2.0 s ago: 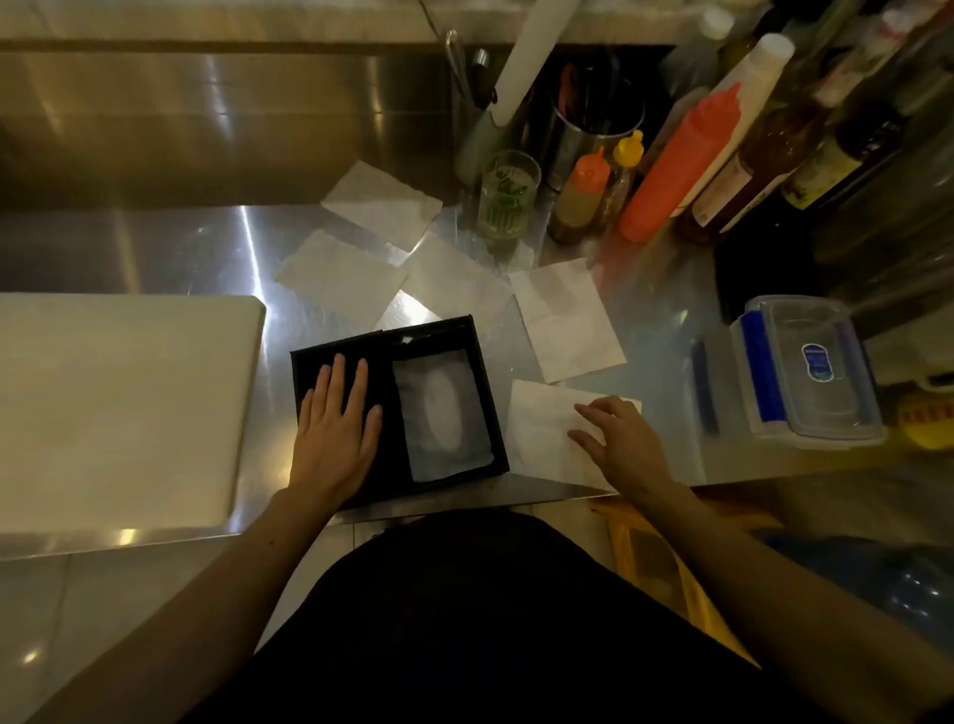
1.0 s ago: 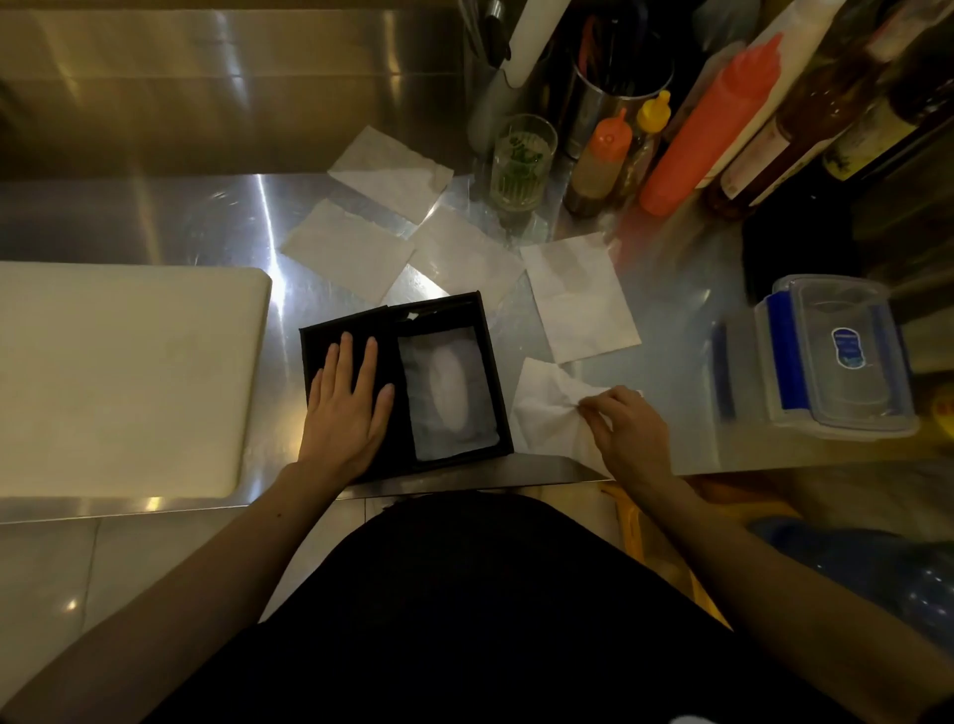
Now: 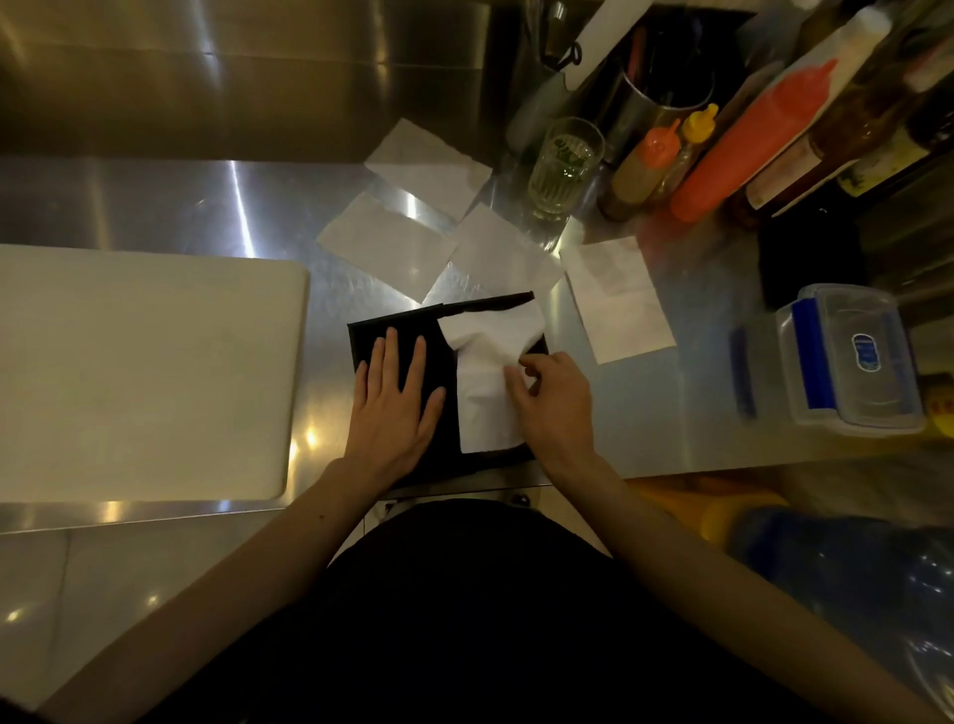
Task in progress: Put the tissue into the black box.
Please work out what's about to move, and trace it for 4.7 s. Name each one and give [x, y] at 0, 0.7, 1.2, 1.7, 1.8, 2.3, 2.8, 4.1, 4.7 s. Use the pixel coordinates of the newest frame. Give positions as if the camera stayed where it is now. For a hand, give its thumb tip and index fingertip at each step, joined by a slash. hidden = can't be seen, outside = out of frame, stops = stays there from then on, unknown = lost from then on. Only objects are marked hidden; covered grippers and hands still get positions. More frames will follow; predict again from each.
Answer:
right hand: [510, 365]/[517, 362] [481, 382]/[496, 340] [462, 391]/[466, 341] [516, 420]/[511, 398] [520, 426]/[519, 416] [516, 420]/[508, 407] [514, 426]/[510, 410] [495, 390]/[494, 355] [461, 401]/[461, 344]

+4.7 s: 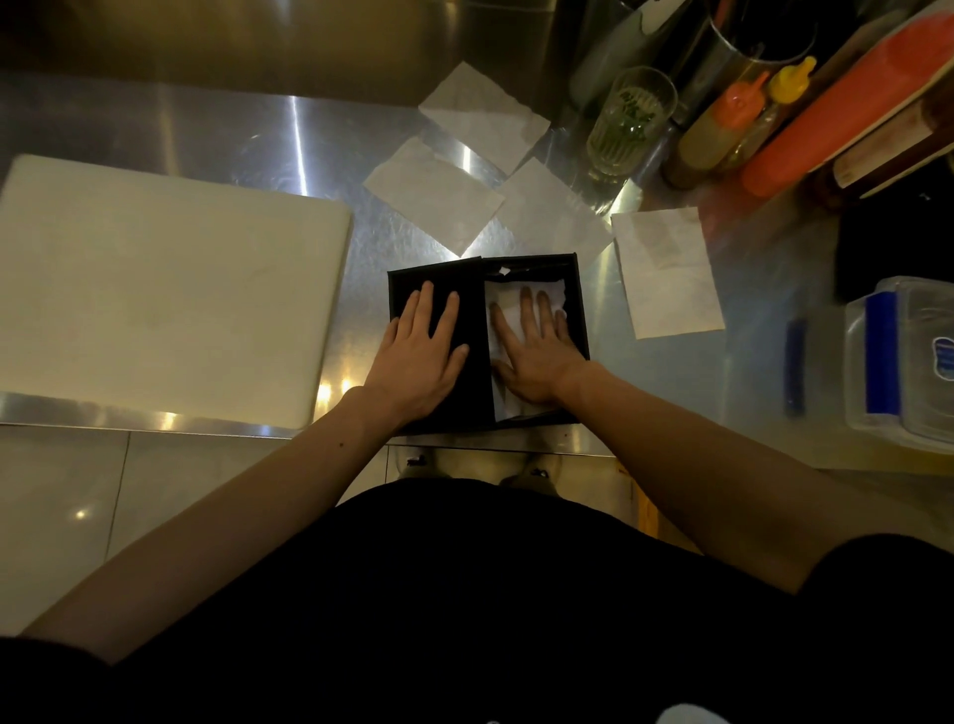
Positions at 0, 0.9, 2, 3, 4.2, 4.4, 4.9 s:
white tissue sheet: [668, 272] [668, 272] [655, 276] [528, 335] [526, 339] [523, 350] [523, 350]
right hand: [489, 359]/[496, 302] [523, 330]/[523, 288] [671, 264]/[667, 268] [532, 334]/[546, 351] [492, 353]/[510, 303] [514, 327]/[525, 280] [566, 213]/[571, 202]

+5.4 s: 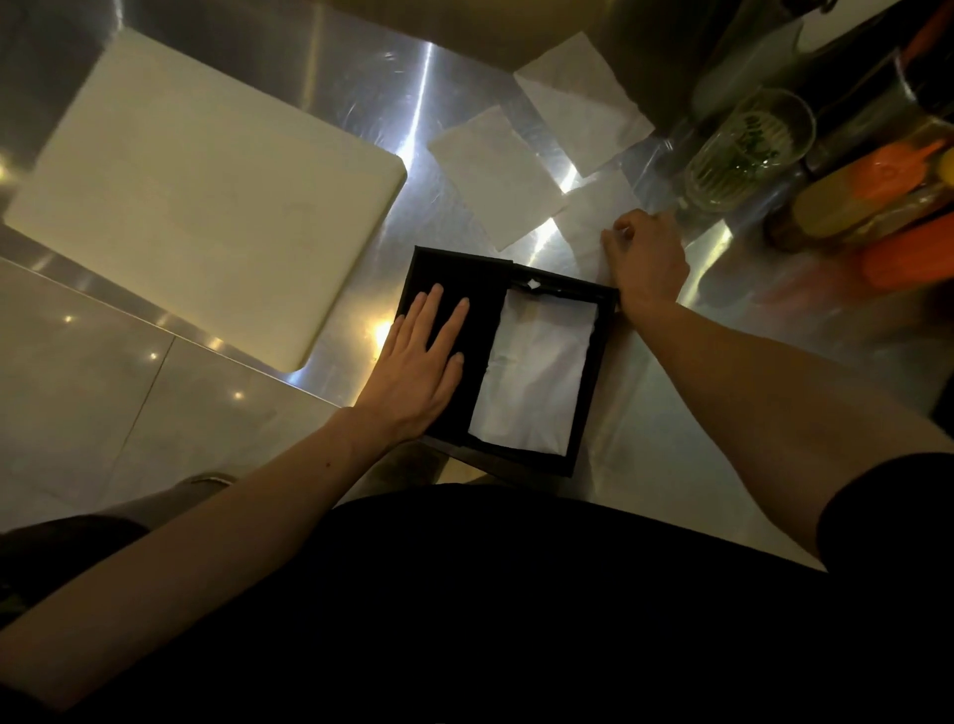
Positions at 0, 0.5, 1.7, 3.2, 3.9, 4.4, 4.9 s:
white tissue sheet: [599, 221] [647, 236] [521, 370] [530, 382] [530, 382] [530, 382] hidden
white tissue sheet: [496, 176] [496, 176] [496, 176] [496, 176] [541, 189] [554, 286] [540, 367]
left hand: [456, 352]/[457, 298] [457, 352]/[459, 301] [457, 356]/[460, 301] [459, 343]/[457, 293] [479, 358]/[484, 304] [458, 344]/[458, 293] [459, 345]/[461, 293]
right hand: [613, 230]/[620, 233] [654, 248]/[652, 256] [517, 370]/[546, 354] [511, 172]/[525, 161] [570, 165]/[569, 174] [567, 297]/[568, 302] [522, 376]/[547, 370]

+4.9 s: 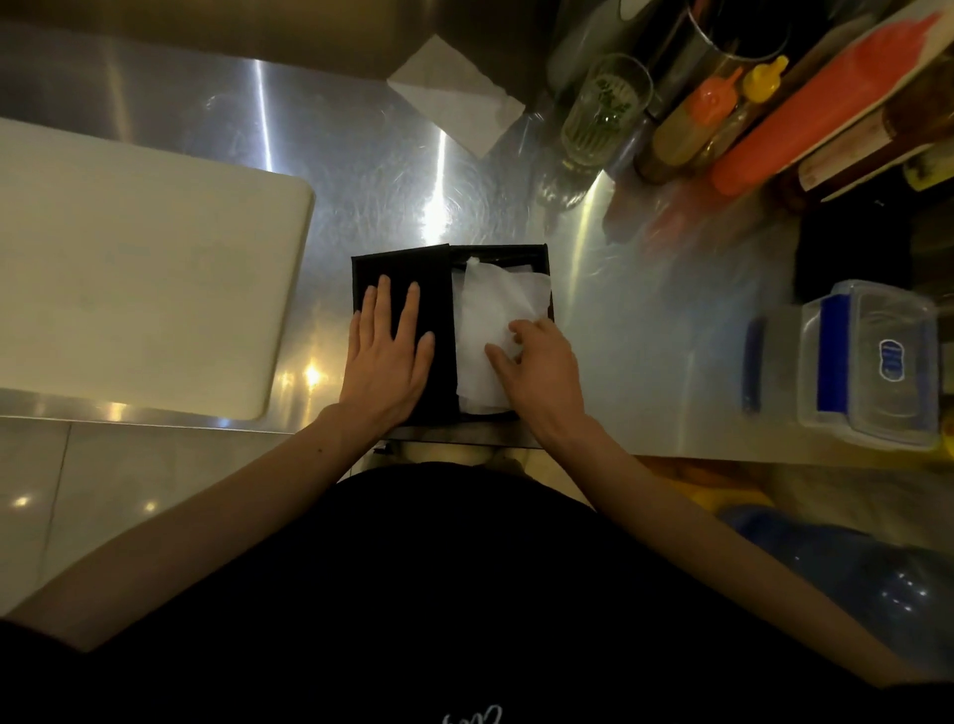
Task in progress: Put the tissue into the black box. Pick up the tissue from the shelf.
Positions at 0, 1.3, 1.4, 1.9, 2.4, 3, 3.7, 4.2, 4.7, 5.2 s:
white tissue sheet: [456, 96] [456, 96] [456, 96] [456, 96] [449, 82] [472, 131] [501, 322] [496, 331] [495, 336] [495, 350]
left hand: [424, 333]/[409, 287] [422, 334]/[405, 287] [423, 333]/[406, 285] [422, 311]/[406, 271] [420, 309]/[405, 273] [421, 311]/[404, 274] [420, 311]/[407, 270] [420, 312]/[408, 270] [422, 316]/[407, 267] [413, 325]/[405, 274]
right hand: [490, 343]/[508, 333] [473, 297]/[479, 255] [473, 263]/[479, 222] [474, 133]/[478, 113] [455, 87]/[461, 90] [486, 137]/[484, 143] [491, 337]/[511, 344] [471, 326]/[484, 280] [460, 341]/[479, 290] [471, 290]/[485, 251]

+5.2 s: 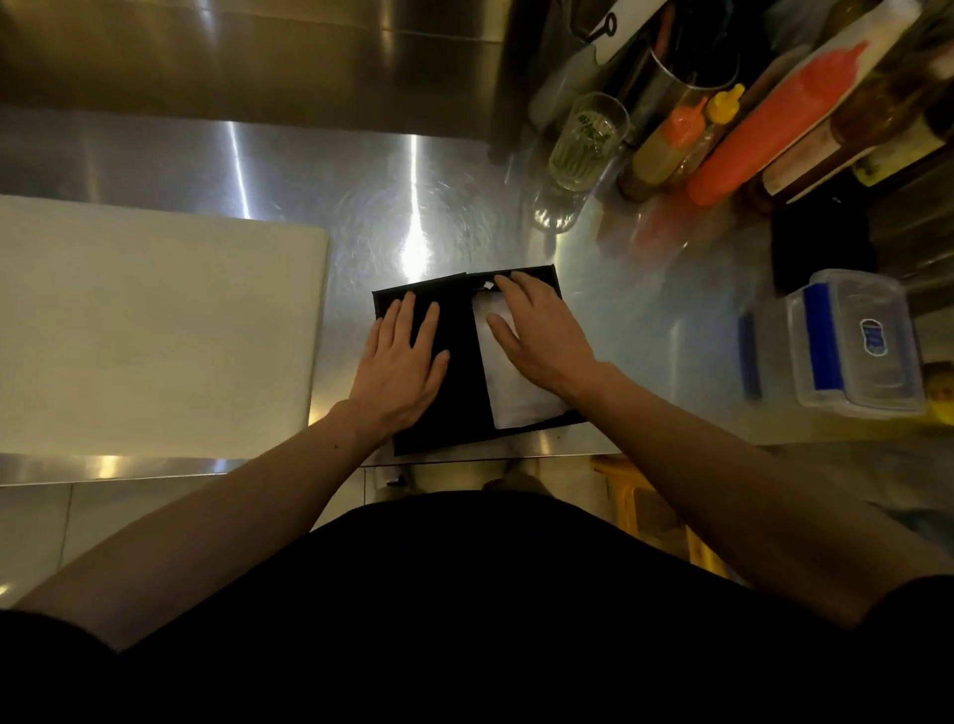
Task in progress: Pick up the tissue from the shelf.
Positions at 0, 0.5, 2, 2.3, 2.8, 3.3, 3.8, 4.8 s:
left hand: [442, 350]/[429, 304] [422, 344]/[402, 303] unknown
right hand: [494, 312]/[502, 275] [481, 300]/[484, 255] unknown

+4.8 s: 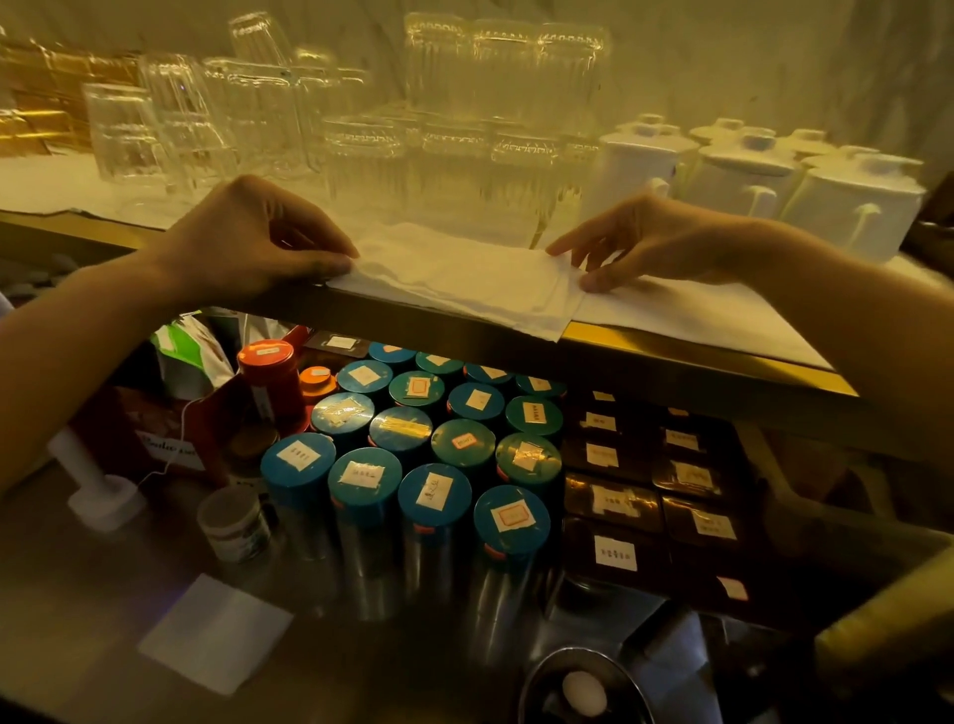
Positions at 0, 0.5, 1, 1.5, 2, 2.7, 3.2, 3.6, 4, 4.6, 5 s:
stack of white tissues: [459, 275] [459, 273] [454, 269] [449, 258] [445, 234] [217, 250] outside hidden hidden hidden hidden
left hand: [346, 267]/[359, 248] [347, 267]/[365, 252] [345, 259]/[358, 239] [342, 238]/[358, 219] [338, 223]/[349, 198] [54, 257]/[57, 226] outside unknown
right hand: [586, 285]/[549, 256] [578, 278]/[556, 267] [567, 267]/[551, 258] [552, 264]/[535, 255] [553, 238]/[539, 231] [362, 246]/[357, 234] outside unknown

